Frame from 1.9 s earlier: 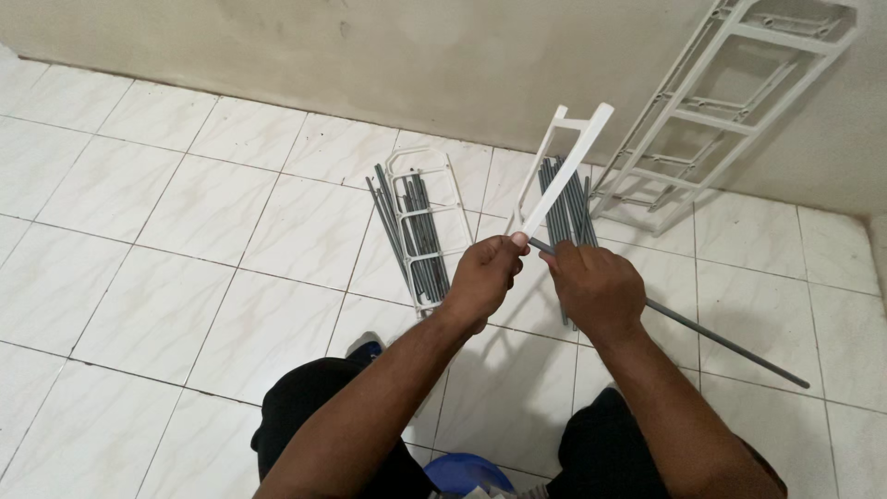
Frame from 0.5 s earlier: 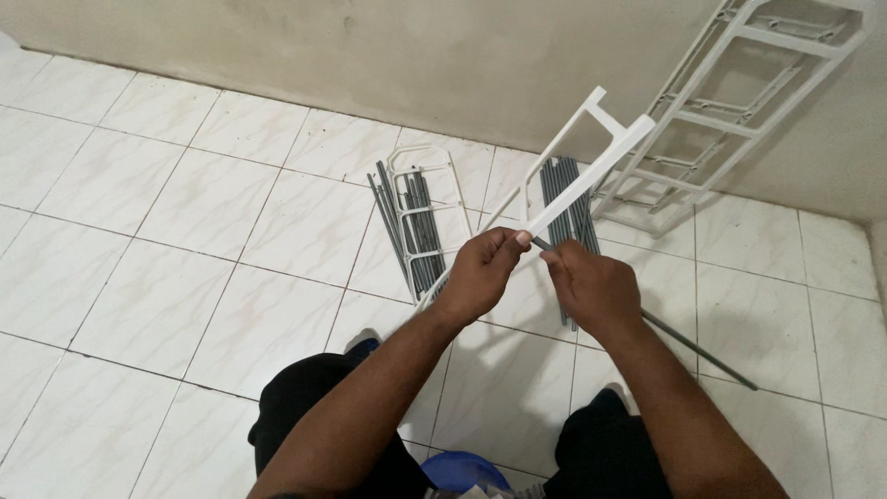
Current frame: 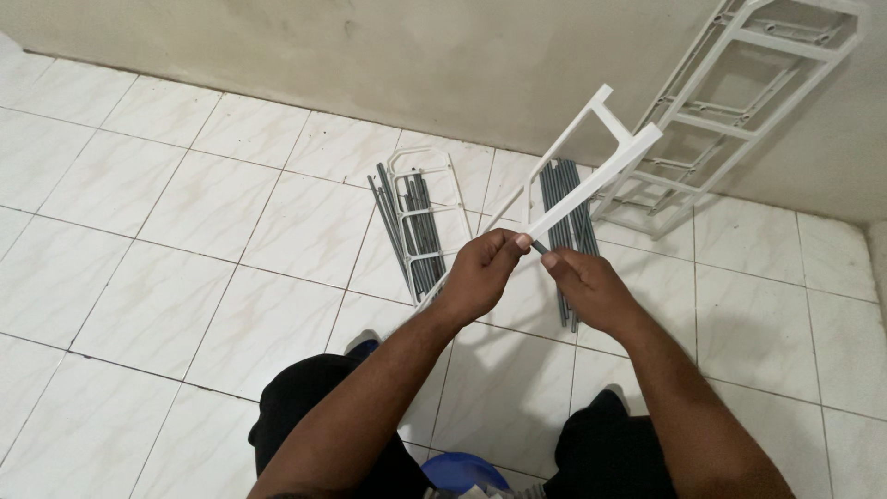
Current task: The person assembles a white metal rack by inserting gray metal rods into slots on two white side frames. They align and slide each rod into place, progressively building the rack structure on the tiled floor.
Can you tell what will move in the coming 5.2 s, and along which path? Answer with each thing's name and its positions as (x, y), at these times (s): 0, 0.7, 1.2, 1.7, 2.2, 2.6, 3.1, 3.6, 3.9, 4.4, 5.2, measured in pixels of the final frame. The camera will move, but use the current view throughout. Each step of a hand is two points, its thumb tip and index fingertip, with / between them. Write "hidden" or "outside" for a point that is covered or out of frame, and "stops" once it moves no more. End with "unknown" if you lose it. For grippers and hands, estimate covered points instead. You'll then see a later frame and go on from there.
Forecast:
white ladder-shaped side frame: (527, 215) (407, 167) (313, 163) (283, 158) (269, 158) (262, 154) (287, 160) (321, 206) (385, 224) (432, 204) (438, 226)
gray metal rod: (610, 305) (572, 257) (446, 251) (367, 228) (361, 244) (373, 255) (395, 280) stops
left hand: (524, 240)/(526, 256) (395, 167)/(412, 180) (307, 157)/(331, 171) (275, 154)/(306, 168) (263, 159)/(297, 173) (261, 160)/(293, 176) (288, 161)/(309, 177) (388, 236)/(398, 227) (435, 248)/(436, 250) (470, 254)/(475, 245) (397, 221)/(384, 198)
right hand: (545, 255)/(556, 285) (562, 250)/(571, 250) (468, 272)/(463, 263) (396, 307)/(393, 287) (390, 313)/(385, 290) (393, 344)/(395, 316) (408, 324)/(412, 306) (501, 219)/(525, 182) (530, 266)/(541, 255) (506, 305)/(524, 316) (457, 304)/(472, 321)

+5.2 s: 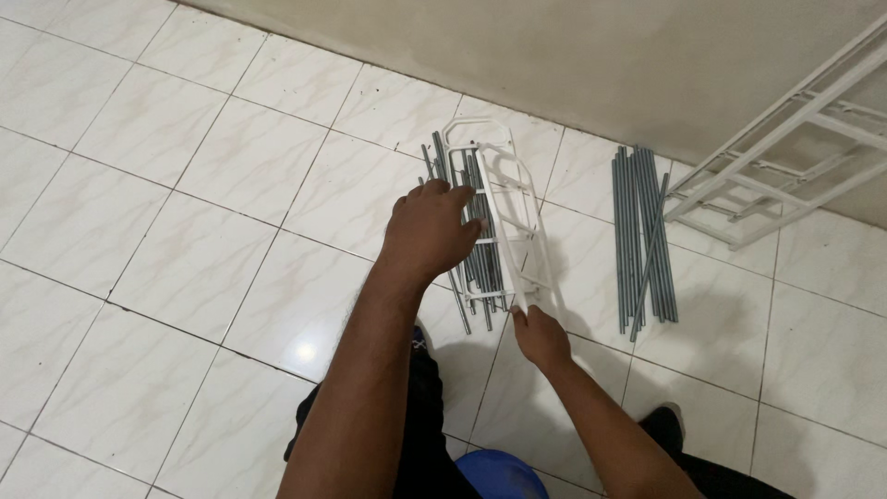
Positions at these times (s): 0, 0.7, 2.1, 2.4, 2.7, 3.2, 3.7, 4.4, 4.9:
white ladder-shaped side frame: (510, 222) (501, 209) (503, 227) (503, 227) (483, 213) (476, 215) (477, 213) (471, 189) (471, 189)
bunch of gray metal rods: (477, 238) (477, 238) (477, 238) (477, 238) (477, 238) (465, 222) (470, 235) (461, 203) (461, 203)
left hand: (481, 225)/(469, 195) (478, 219)/(462, 193) (519, 233)/(505, 217) (456, 226)/(433, 220) (466, 266)/(431, 274) (473, 257)/(442, 249) (458, 247)/(431, 235) (572, 203)/(538, 176) (676, 246)/(643, 213)
right hand: (516, 308)/(528, 326) (491, 281)/(502, 287) (665, 367)/(681, 362) (589, 350)/(604, 344) (546, 296)/(560, 275) (532, 284)/(541, 265) (526, 293)/(536, 268) (737, 381)/(754, 370) (813, 451)/(836, 445)

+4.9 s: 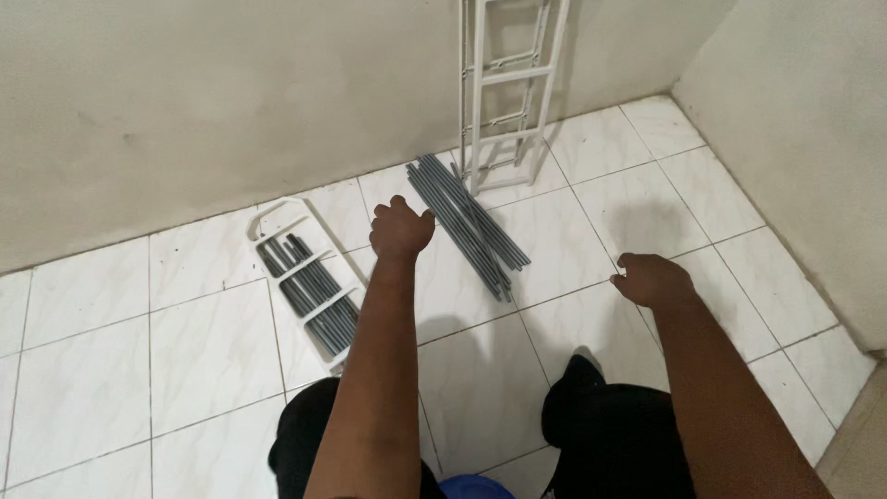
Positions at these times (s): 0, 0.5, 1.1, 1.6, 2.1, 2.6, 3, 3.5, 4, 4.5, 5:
white ladder-shaped side frame: (516, 75) (516, 75) (515, 56) (511, 56) (537, 57) (571, 145) (602, 196) (545, 222) (542, 219) (518, 213) (523, 144)
left hand: (431, 216)/(399, 209) (467, 105)/(443, 96) (490, 61)/(466, 50) (476, 56)/(465, 59) (491, 55)/(479, 58) (527, 123)/(514, 126) (552, 160)/(534, 161) (484, 195)/(464, 179) (362, 243)/(333, 230) (341, 280)/(324, 278) (317, 248)/(302, 254)
right hand: (614, 281)/(625, 266) (605, 237)/(615, 229) (581, 194)/(587, 185) (579, 209)/(585, 200) (591, 226)/(598, 215) (642, 225)/(684, 204) (650, 260)/(666, 247) (582, 265)/(585, 264) (564, 273)/(572, 270) (539, 258)/(552, 265) (539, 173)/(550, 168)

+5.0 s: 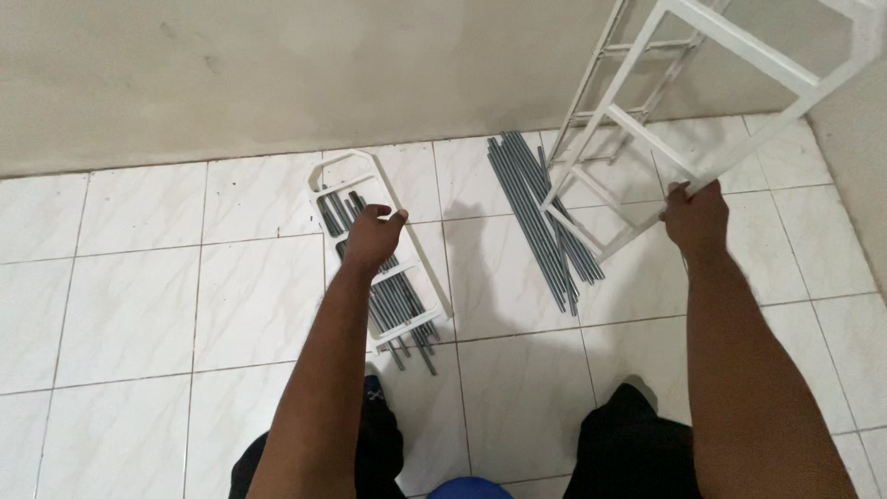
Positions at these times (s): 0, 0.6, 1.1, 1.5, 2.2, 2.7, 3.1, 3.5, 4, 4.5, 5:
white ladder-shaped side frame: (383, 252) (383, 252) (383, 252) (360, 251) (323, 248) (317, 246) stops
white ladder-shaped side frame: (658, 143) (650, 117) (652, 109) (642, 116) (632, 115) (645, 111) (655, 102) (639, 119) (449, 211) (390, 225) (364, 227)
white ladder-shaped side frame: hidden hidden hidden (362, 249) (327, 248) (322, 247) (314, 247) (318, 249) (318, 249) (318, 249) hidden
bunch of gray metal rods: (383, 280) (383, 280) (383, 280) (358, 280) (329, 276) (324, 273) (320, 269) stops
left hand: (403, 213)/(384, 212) (434, 240)/(416, 241) (433, 274)/(413, 272) (437, 322)/(427, 293) (367, 333)/(364, 308) (353, 334)/(352, 309) (365, 318)/(348, 292) (415, 235)/(390, 203) (527, 283)/(453, 226) (419, 255)/(416, 231) (393, 270)/(391, 248)
right hand: (673, 187)/(687, 182) (675, 148)/(694, 138) (680, 140)/(702, 121) (672, 144)/(681, 136) (663, 147)/(675, 137) (673, 144)/(681, 138) (680, 142)/(693, 137) (650, 180)/(665, 175) (490, 270)/(498, 258) (478, 322)/(489, 294) (544, 309)/(557, 297)

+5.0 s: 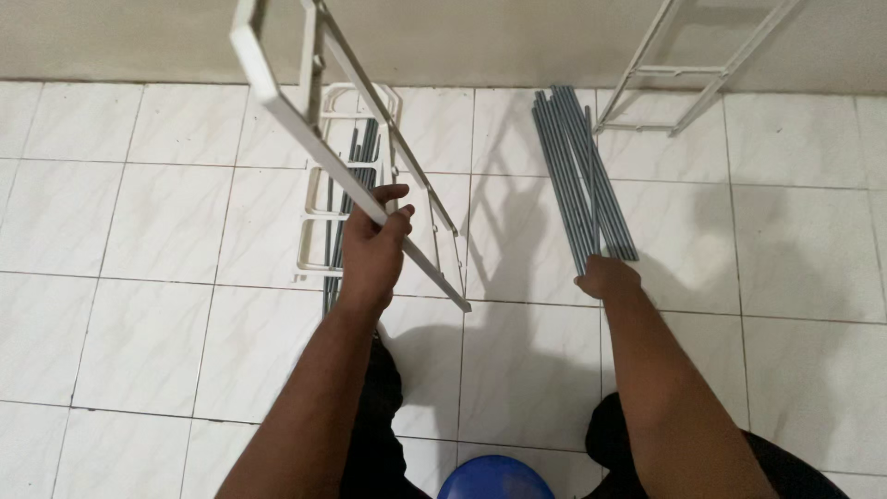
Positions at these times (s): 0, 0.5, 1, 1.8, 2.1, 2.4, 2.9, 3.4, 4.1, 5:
white ladder-shaped side frame: (377, 166) (385, 173) (385, 166) (373, 172) (351, 172) (349, 176) (341, 175) (337, 174) (326, 165) (334, 167)
gray metal rod: (593, 194) (593, 188) (594, 200) (518, 184) (545, 248) (540, 266) (538, 255) (539, 256) (537, 267) (540, 264)
left hand: (404, 217)/(405, 194) (395, 235)/(400, 221) (388, 227)/(392, 208) (339, 186)/(356, 173) (305, 182)/(346, 182) (290, 182)/(341, 181) (279, 183)/(337, 179) (279, 183)/(336, 177) (308, 187)/(338, 173) (309, 188)/(341, 176)
right hand: (576, 281)/(593, 270) (585, 266)/(591, 257) (598, 255)/(603, 242) (618, 273)/(619, 267) (614, 290)/(618, 288) (601, 295)/(609, 299) (599, 286)/(609, 275) (599, 288)/(608, 272) (585, 292)/(590, 287) (585, 287)/(591, 286)

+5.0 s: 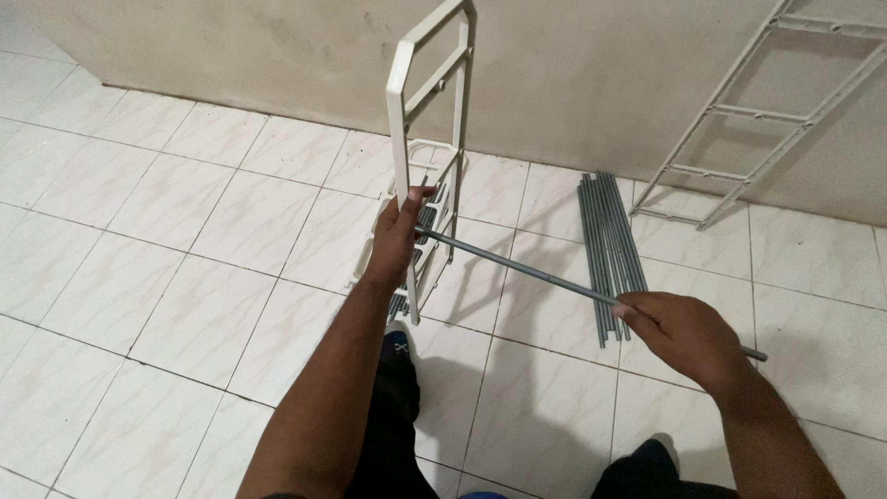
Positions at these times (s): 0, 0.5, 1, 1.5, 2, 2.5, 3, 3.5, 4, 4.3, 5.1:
white ladder-shaped side frame: (431, 183) (431, 185) (427, 176) (428, 190) (429, 182) (429, 177) (412, 183) (407, 183) (408, 188) (402, 185) (403, 184)
gray metal rod: (578, 288) (575, 287) (580, 274) (587, 272) (576, 277) (570, 278) (552, 255) (547, 258) (551, 269) (543, 262) (543, 262)
left hand: (413, 192)/(432, 194) (416, 192)/(431, 193) (419, 194)/(416, 177) (395, 186)/(422, 183) (400, 188)/(423, 181) (399, 187)/(422, 184) (382, 182)/(408, 186) (380, 182)/(405, 187) (405, 190)/(406, 195) (396, 193)/(398, 193) (395, 192)/(397, 191)
right hand: (615, 309)/(620, 316) (614, 307)/(615, 310) (612, 299)/(622, 286) (621, 293)/(634, 278) (617, 305)/(623, 300) (610, 306)/(611, 297) (633, 293)/(640, 279) (622, 295)/(634, 282) (617, 298)/(620, 303) (626, 300)/(631, 287) (613, 304)/(621, 290)

